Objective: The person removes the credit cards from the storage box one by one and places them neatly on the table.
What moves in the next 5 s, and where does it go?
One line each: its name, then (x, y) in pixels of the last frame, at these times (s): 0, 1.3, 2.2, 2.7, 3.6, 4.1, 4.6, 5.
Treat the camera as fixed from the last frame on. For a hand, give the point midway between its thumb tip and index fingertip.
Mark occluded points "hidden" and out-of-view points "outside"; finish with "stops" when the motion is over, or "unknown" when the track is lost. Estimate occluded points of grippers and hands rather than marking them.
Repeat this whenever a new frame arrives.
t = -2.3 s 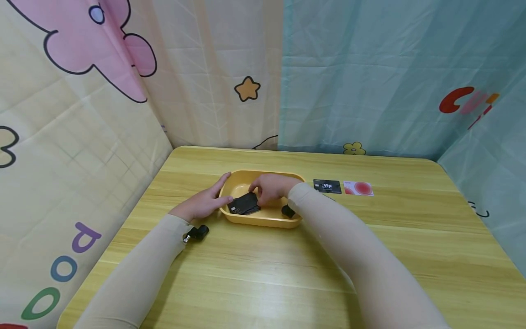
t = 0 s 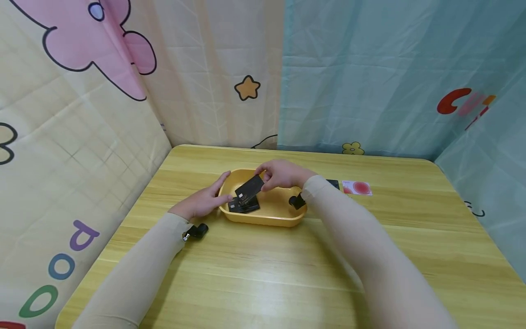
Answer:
plain black card: (250, 188) (371, 172) (389, 189) stops
right hand: (257, 184) (381, 170) (402, 190) stops

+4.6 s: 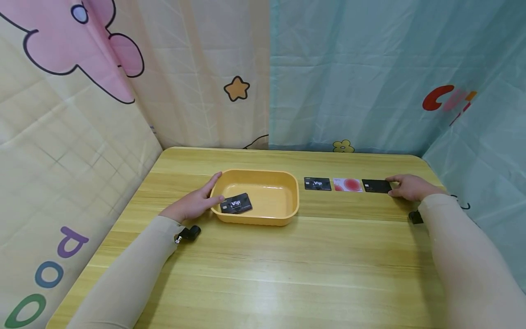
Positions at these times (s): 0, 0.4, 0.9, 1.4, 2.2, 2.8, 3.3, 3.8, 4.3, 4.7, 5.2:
right hand: (389, 187) (390, 187) (389, 187) (389, 187) (390, 187) (389, 186) (388, 181) (314, 164) (242, 186) (236, 198) (240, 203)

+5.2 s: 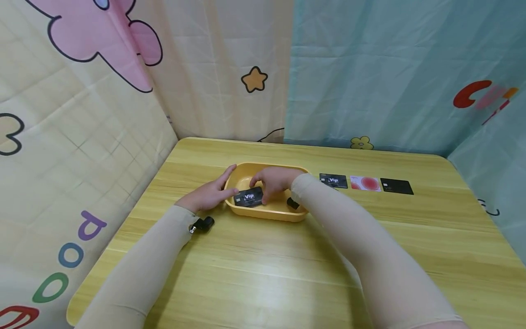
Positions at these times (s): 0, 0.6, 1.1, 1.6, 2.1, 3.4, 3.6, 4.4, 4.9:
black VIP card: (249, 196) (249, 197) (249, 197) (250, 196) (249, 194) (249, 185) (254, 179) (325, 165) (342, 190)
right hand: (254, 197) (256, 198) (258, 196) (259, 195) (257, 189) (255, 181) (259, 176) (333, 163) (351, 190)

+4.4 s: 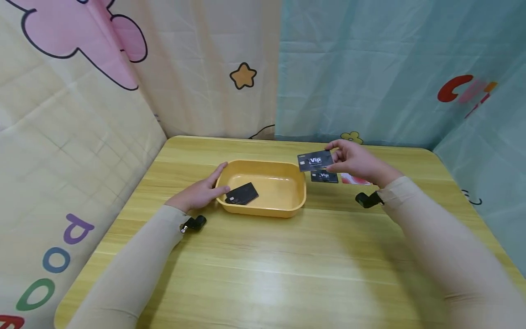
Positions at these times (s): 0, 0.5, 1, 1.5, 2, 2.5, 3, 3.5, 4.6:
black VIP card: (316, 161) (334, 185) (328, 194) (327, 194) (327, 195) (328, 195) (328, 195) (328, 195) (335, 203)
right hand: (323, 159) (341, 185) (336, 197) (334, 198) (335, 198) (335, 198) (336, 198) (336, 198) (306, 164)

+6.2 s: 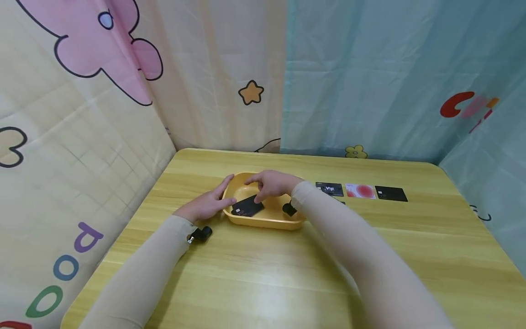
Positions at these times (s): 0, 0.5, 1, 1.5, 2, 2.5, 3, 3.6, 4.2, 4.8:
plain black card: (247, 207) (247, 206) (246, 207) (247, 206) (247, 206) (248, 206) (247, 205) (247, 203) (246, 201) (251, 192)
right hand: (247, 194) (252, 204) (251, 207) (252, 207) (254, 208) (255, 207) (255, 205) (254, 204) (253, 201) (257, 192)

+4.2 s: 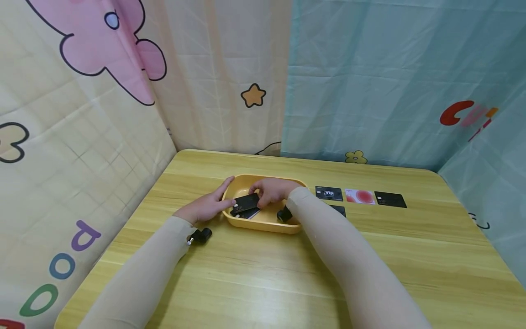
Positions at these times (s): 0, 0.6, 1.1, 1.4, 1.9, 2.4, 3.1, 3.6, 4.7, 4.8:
plain black card: (246, 203) (251, 194) (267, 183) (284, 177) (336, 181) (367, 203) (364, 213) stops
right hand: (252, 203) (257, 194) (274, 181) (292, 175) (344, 182) (375, 205) (372, 216) stops

